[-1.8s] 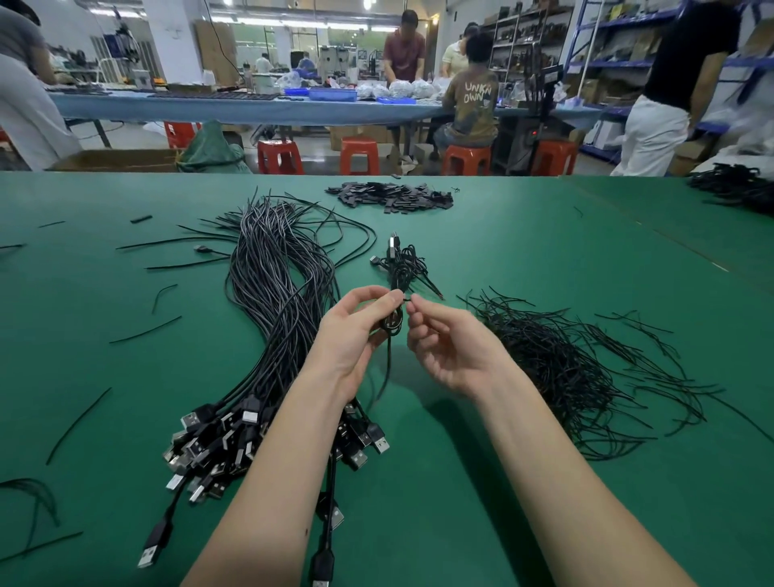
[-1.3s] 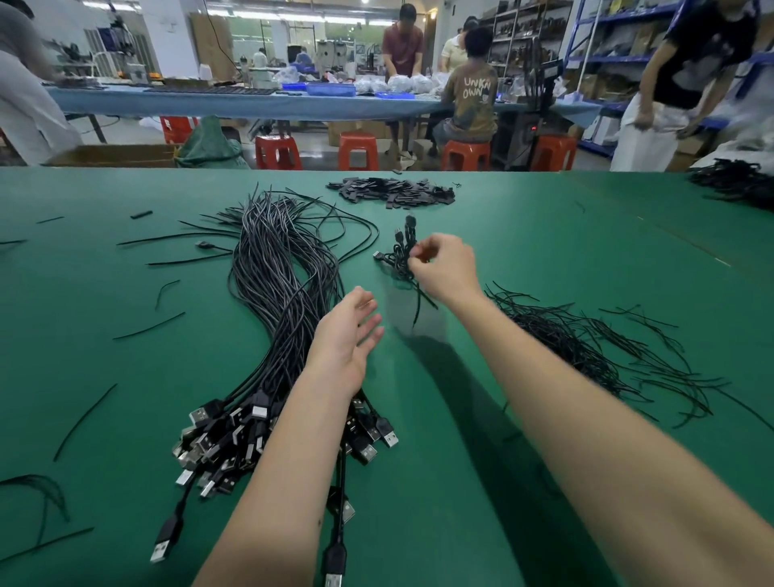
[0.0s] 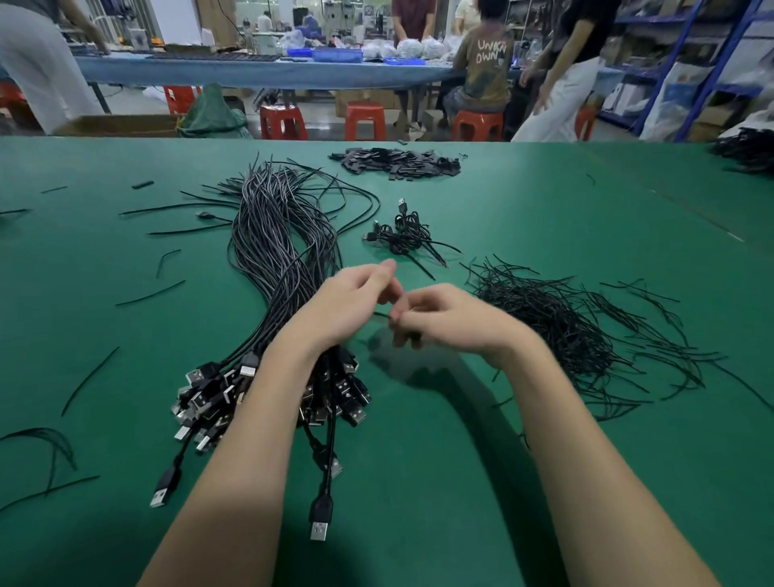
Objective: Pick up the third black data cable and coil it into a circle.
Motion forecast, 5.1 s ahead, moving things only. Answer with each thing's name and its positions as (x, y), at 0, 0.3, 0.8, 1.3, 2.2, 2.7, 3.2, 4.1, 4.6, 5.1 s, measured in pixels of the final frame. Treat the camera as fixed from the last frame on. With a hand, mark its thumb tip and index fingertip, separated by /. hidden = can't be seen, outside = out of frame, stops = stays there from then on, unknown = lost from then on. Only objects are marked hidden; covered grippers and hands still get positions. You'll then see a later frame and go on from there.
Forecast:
black USB data cable: (385, 316) (447, 255) (416, 314) (426, 298) (413, 279) (380, 271) (427, 306) (396, 282) (419, 279) (418, 272)
left hand: (392, 259)/(401, 297) (436, 255)/(427, 291) (349, 226)/(334, 250) (384, 225)/(379, 257) (408, 262)/(428, 302) (363, 224)/(410, 228) (427, 290)/(432, 337) (382, 244)/(407, 264) (398, 244)/(408, 274) (416, 266)/(442, 267)
right hand: (396, 321)/(393, 331) (459, 238)/(414, 268) (399, 283)/(377, 294) (448, 287)/(445, 289) (428, 270)/(434, 246) (389, 312)/(402, 316) (439, 294)/(432, 269) (405, 323)/(403, 329) (428, 265)/(428, 265) (426, 255)/(427, 248)

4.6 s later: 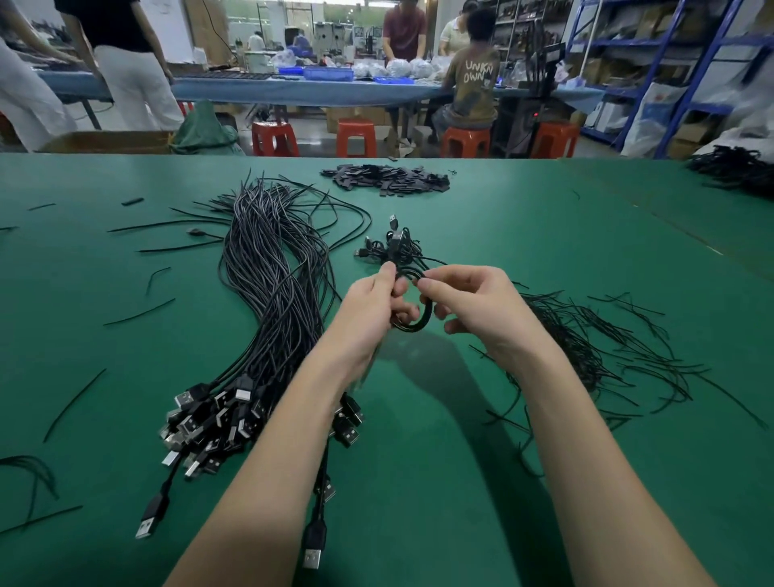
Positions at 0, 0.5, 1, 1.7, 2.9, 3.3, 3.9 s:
black USB data cable: (411, 297) (410, 290) (437, 293) (395, 300) (408, 298) (406, 303) (434, 344)
black twist tie: hidden hidden hidden (476, 344) (405, 309) (419, 305) (430, 332)
left hand: (390, 262)/(400, 292) (408, 284)/(433, 285) (432, 296)/(434, 304) (379, 305)/(383, 314) (390, 296)/(391, 314) (400, 295)/(400, 303) (429, 340)/(422, 342)
right hand: (420, 283)/(419, 283) (418, 272)/(419, 266) (428, 274)/(434, 288) (481, 343)/(476, 338) (409, 311)/(411, 309) (421, 311)/(420, 312) (431, 322)/(428, 322)

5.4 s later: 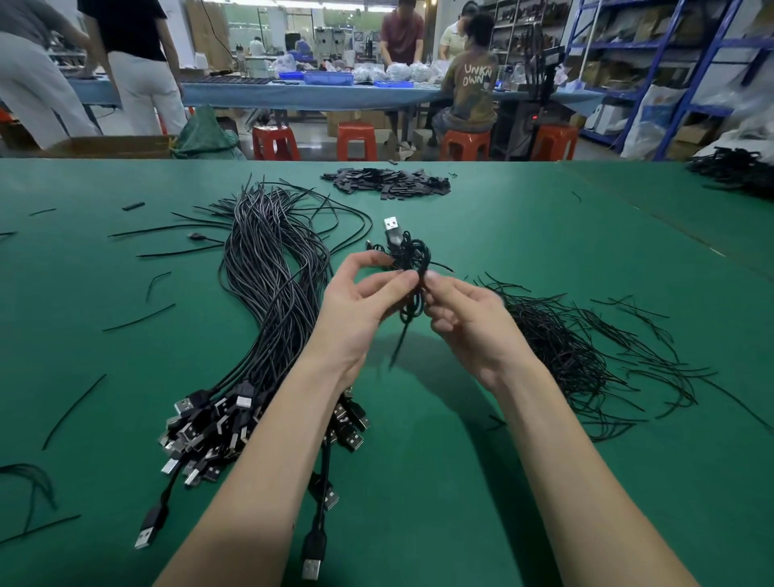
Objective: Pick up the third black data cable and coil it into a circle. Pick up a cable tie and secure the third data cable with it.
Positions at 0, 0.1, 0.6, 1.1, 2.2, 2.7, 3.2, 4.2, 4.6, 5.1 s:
black USB data cable: (410, 290) (424, 276) (393, 300) (390, 299) (387, 307) (386, 309) (384, 302) (389, 253) (397, 255) (397, 255)
black twist tie: (421, 281) (429, 287) (405, 290) (405, 287) (398, 303) (402, 307) (397, 306) hidden hidden hidden
left hand: (412, 278)/(393, 261) (424, 287)/(412, 265) (399, 284)/(397, 278) (398, 284)/(393, 276) (391, 295)/(391, 293) (391, 299)/(391, 296) (391, 292)/(388, 283) (382, 294)/(387, 301) (384, 293)/(388, 301) (385, 284)/(393, 298)
right hand: (422, 280)/(418, 290) (431, 287)/(424, 295) (413, 296)/(412, 287) (411, 293)/(417, 281) (403, 305)/(406, 310) (412, 314)/(409, 304) (402, 308)/(406, 316) (402, 252)/(398, 253) (405, 268)/(402, 261) (393, 342)/(391, 344)

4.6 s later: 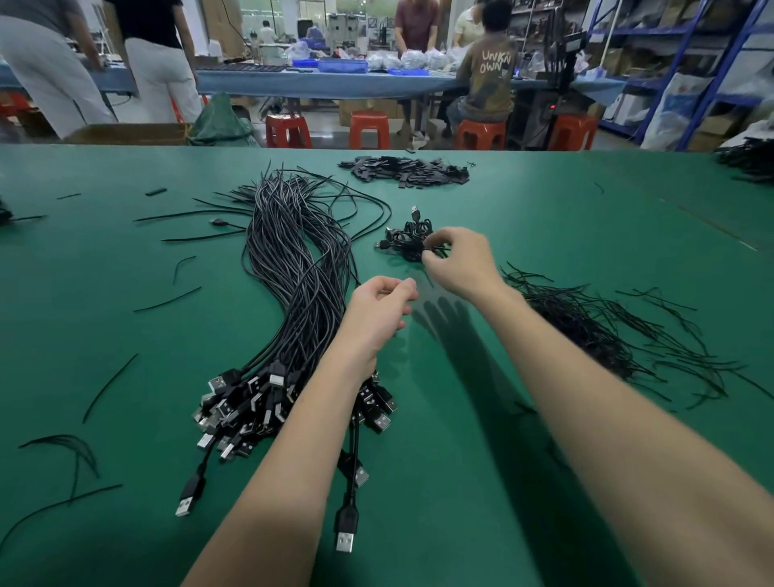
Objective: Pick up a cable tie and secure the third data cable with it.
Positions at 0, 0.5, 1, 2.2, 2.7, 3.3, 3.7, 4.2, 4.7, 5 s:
black USB data cable: hidden hidden (381, 351) (446, 338) (471, 299) (400, 296) (437, 304) (401, 285) (424, 327) (412, 293)
left hand: (408, 279)/(412, 287) (411, 270)/(419, 283) (395, 261)/(409, 288) (386, 251)/(392, 258) (449, 282)/(470, 325) (387, 236)/(438, 233) (440, 282)/(461, 315) (393, 238)/(446, 242) (430, 303)/(440, 328) (395, 260)/(435, 265)
right hand: (428, 254)/(424, 249) (416, 328)/(415, 330) (389, 358)/(388, 364) (454, 352)/(447, 370) (471, 274)/(475, 274) (440, 343)/(448, 368) (461, 262)/(464, 269) (423, 349)/(450, 352) (461, 303)/(455, 294) (435, 320)/(424, 326)

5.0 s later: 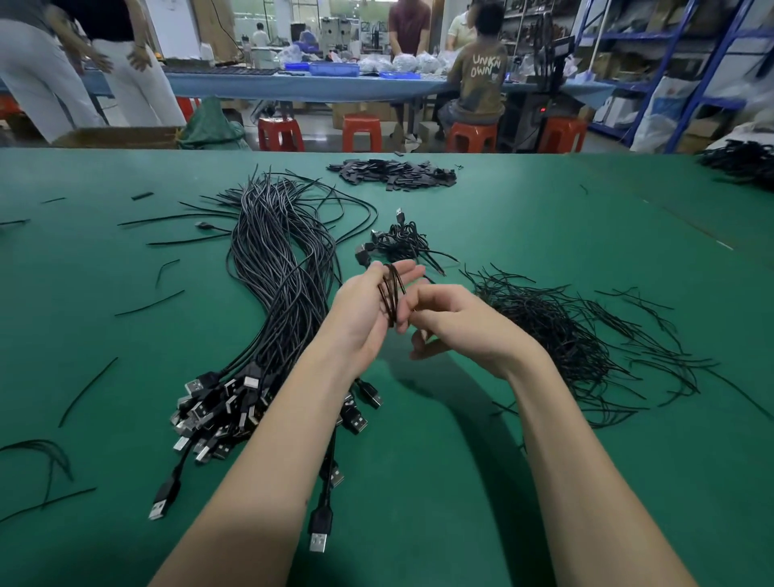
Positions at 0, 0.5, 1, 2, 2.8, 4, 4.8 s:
black USB data cable: (391, 294) (390, 301) (419, 299) (418, 281) (401, 288) (402, 286) (400, 281)
black twist tie: hidden hidden hidden hidden hidden (469, 299) (399, 292)
left hand: (375, 262)/(413, 267) (380, 262)/(394, 274) (410, 266)/(418, 292) (407, 293)/(413, 303) (386, 303)/(388, 294) (385, 302)/(387, 296) (387, 280)/(391, 291)
right hand: (413, 321)/(401, 327) (414, 336)/(404, 347) (418, 286)/(417, 288) (413, 285)/(409, 277) (437, 285)/(458, 268) (486, 298)/(479, 294) (404, 292)/(396, 295)

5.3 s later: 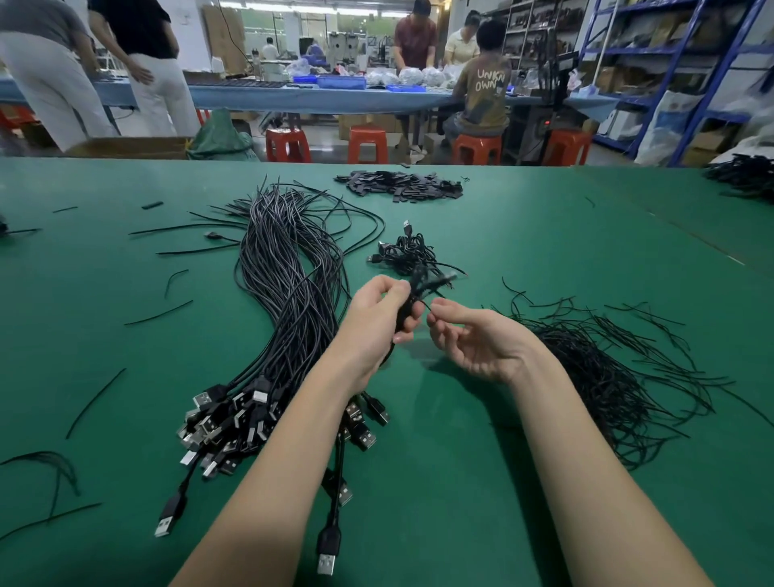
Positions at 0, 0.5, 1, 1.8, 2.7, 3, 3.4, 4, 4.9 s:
black USB data cable: (409, 300) (442, 342) (413, 305) (415, 275) (419, 270) (401, 283) (386, 291) (387, 292) (382, 286)
black twist tie: (426, 305) (441, 325) (423, 295) (424, 278) (426, 279) (414, 279) (399, 279) stops
left hand: (404, 285)/(407, 297) (444, 333)/(441, 346) (420, 297)/(416, 297) (415, 273)/(414, 277) (421, 283)/(407, 278) (410, 280)/(399, 273) (396, 271)/(396, 271) (394, 271)/(391, 272) (387, 274)/(380, 270)
right hand: (432, 311)/(432, 301) (438, 317)/(445, 297) (427, 295)/(431, 285) (429, 279)/(429, 281) (421, 287)/(423, 285) (420, 286)/(415, 282) (405, 281)/(406, 274) (425, 290)/(414, 270) (405, 291)/(408, 266)

